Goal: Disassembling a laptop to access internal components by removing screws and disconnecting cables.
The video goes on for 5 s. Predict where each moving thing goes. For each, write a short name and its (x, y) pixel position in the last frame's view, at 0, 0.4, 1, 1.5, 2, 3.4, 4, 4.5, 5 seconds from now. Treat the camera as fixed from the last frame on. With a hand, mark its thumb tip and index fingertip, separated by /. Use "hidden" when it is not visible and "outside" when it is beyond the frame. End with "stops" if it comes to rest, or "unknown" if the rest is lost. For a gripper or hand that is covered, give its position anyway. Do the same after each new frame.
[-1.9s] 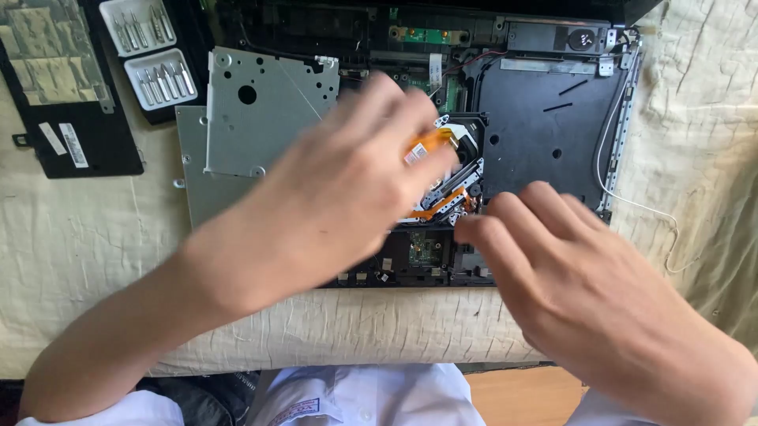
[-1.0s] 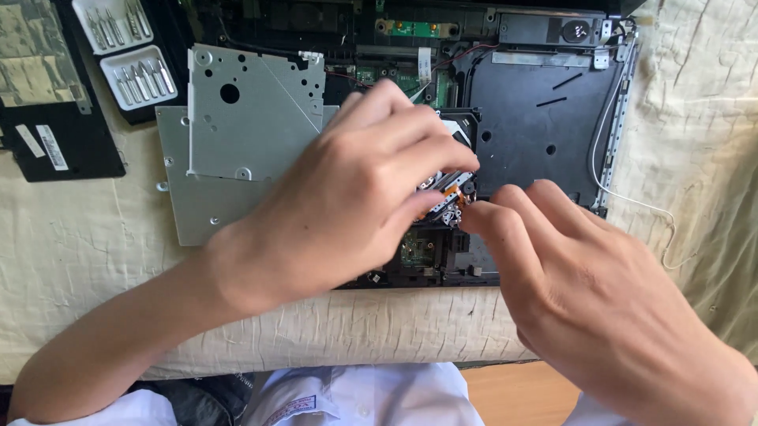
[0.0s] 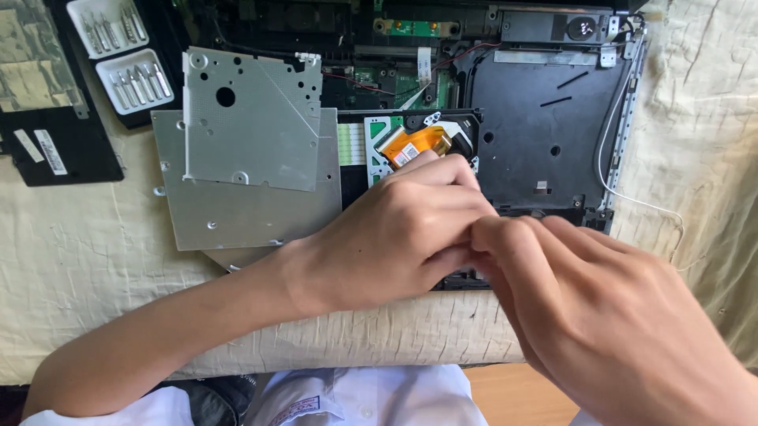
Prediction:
white precision screwdriver: (502, 243) (519, 254) (490, 244) (481, 207) (529, 211) (492, 244) (484, 245) (481, 243) (477, 236)
left hand: (478, 254)/(492, 245) (493, 246)/(516, 251) (442, 206)/(526, 189) (452, 209)/(523, 189) (464, 210)/(520, 205) (451, 200)/(509, 199) stops
right hand: (486, 270)/(497, 241) (527, 280)/(526, 259) (526, 279)/(519, 267) (488, 250)/(519, 277) (524, 214)/(557, 177) (510, 232)/(562, 315) (496, 253)/(536, 294) (494, 254)/(527, 279) (507, 254)/(509, 252)

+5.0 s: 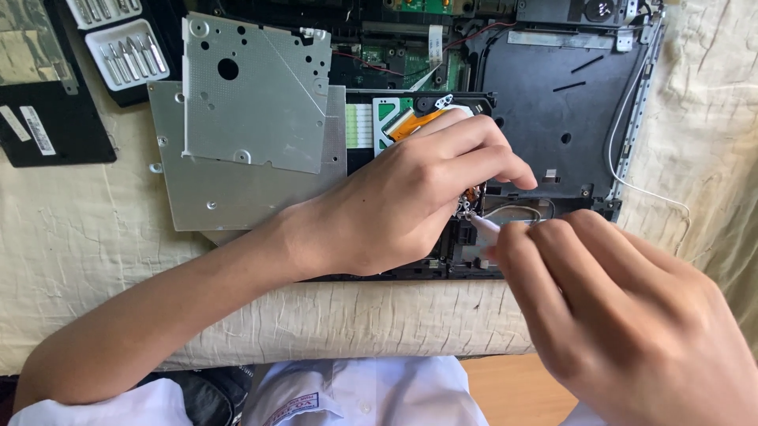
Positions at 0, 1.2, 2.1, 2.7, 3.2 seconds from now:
white precision screwdriver: (487, 227) (499, 232) (511, 229) (501, 235) (501, 236)
small metal screwdriver bit: (467, 214) (473, 218) (487, 223) hidden hidden
left hand: (466, 191)/(520, 186) (444, 190)/(522, 190) (476, 198)/(542, 201) (471, 199)/(540, 199) (482, 198)/(539, 197)
right hand: (518, 247)/(520, 244) (509, 251)/(559, 272) (531, 243)/(561, 256) (490, 250)/(539, 259) (497, 263)/(529, 253)

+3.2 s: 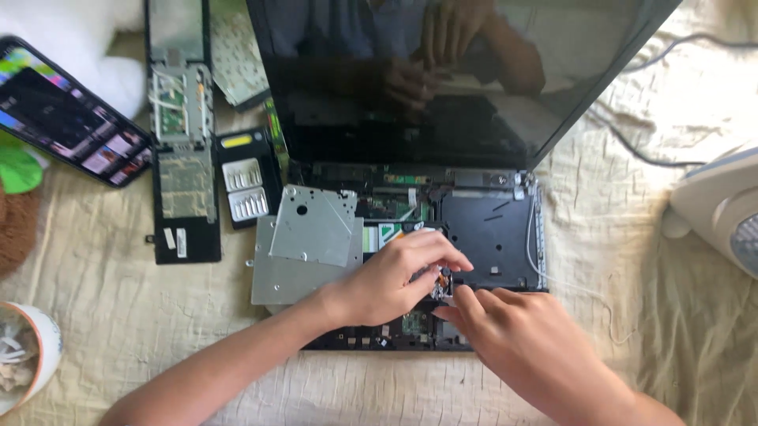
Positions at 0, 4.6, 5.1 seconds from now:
right hand: (451, 318)/(469, 311) (451, 304)/(454, 290) (475, 301)/(460, 280)

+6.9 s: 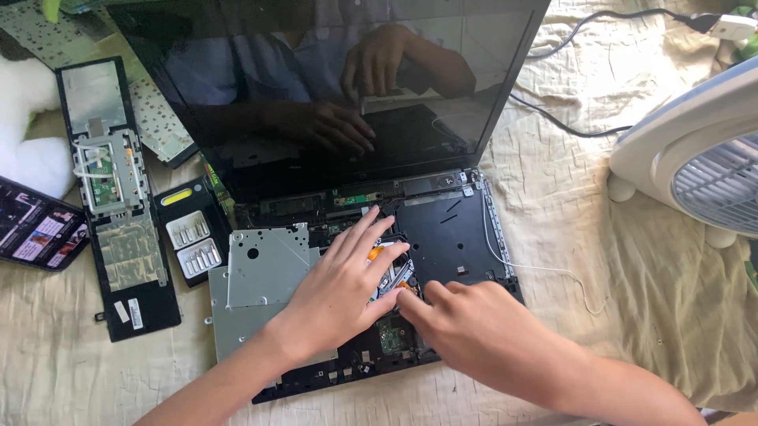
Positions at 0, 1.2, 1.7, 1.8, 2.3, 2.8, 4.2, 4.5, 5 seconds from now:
white precision screwdriver: hidden hidden (430, 274) (429, 273) (424, 265) (432, 267) (437, 253) (431, 248) (433, 247)
left hand: (398, 289)/(400, 245) (398, 287)/(398, 243) (400, 286)/(401, 251) (400, 286)/(400, 257) (393, 278)/(388, 277) (392, 277)/(390, 271) (159, 234)/(175, 227) (148, 236)/(163, 239) (133, 235)/(165, 227)
right hand: (433, 325)/(415, 303) (436, 331)/(407, 304) (455, 293)/(437, 270) (445, 283)/(431, 266) (434, 274)/(423, 262) (443, 279)/(421, 262) (431, 260)/(414, 239) (427, 257)/(411, 239) (427, 254)/(416, 239)

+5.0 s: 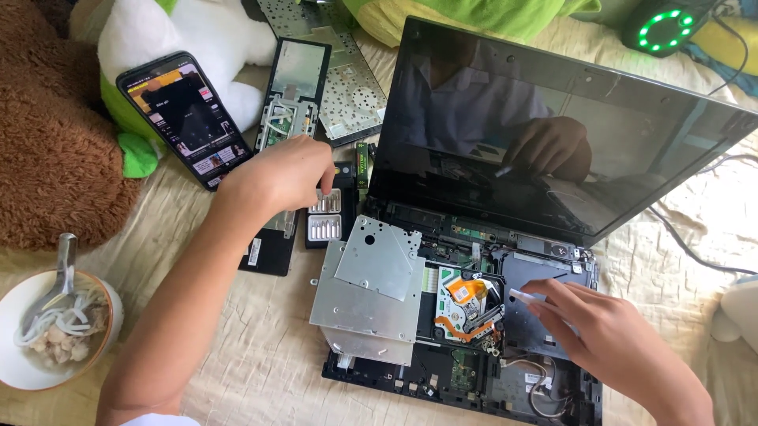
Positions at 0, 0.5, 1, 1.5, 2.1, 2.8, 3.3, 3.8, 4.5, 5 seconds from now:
white precision screwdriver: (545, 310) (541, 310) (533, 309) (531, 308) (534, 310) (569, 324) (551, 330) (547, 324) (538, 326) (534, 365)
small metal screwdriver bit: hidden hidden hidden hidden (348, 221) (429, 259) (521, 303) (517, 307) (517, 314) hidden
left hand: (298, 191)/(319, 194) (298, 202)/(311, 205) (303, 217)/(309, 217) (302, 218)/(311, 222) (339, 212)/(325, 216) (493, 279)/(497, 273) (501, 302)/(499, 293) (510, 312)/(506, 303) (516, 325)/(510, 322) (489, 312)/(498, 300)
right hand: (535, 314)/(529, 296) (536, 318)/(528, 297) (537, 320)/(524, 303) (536, 321)/(525, 306) (534, 320)/(524, 303) (550, 328)/(566, 309) (545, 343)/(563, 327) (546, 341)/(560, 323) (541, 348)/(553, 325) (541, 382)/(547, 369)

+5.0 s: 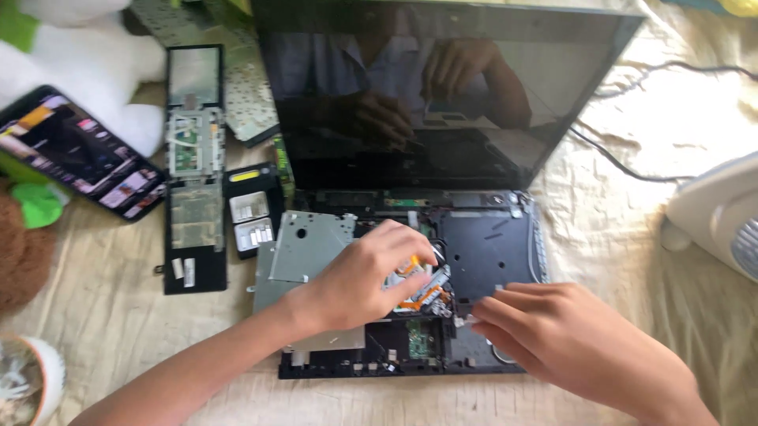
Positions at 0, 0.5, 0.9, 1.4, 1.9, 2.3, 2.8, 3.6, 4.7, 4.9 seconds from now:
left hand: (421, 279)/(428, 265) (426, 301)/(441, 272) stops
right hand: (479, 334)/(483, 320) (465, 325)/(472, 320) (446, 310)/(461, 314) (461, 316)/(467, 315) (464, 321)/(461, 312) (475, 327)/(464, 311) (473, 328)/(470, 321) (461, 325)/(465, 319) (465, 328)/(460, 319) (462, 329)/(458, 318)

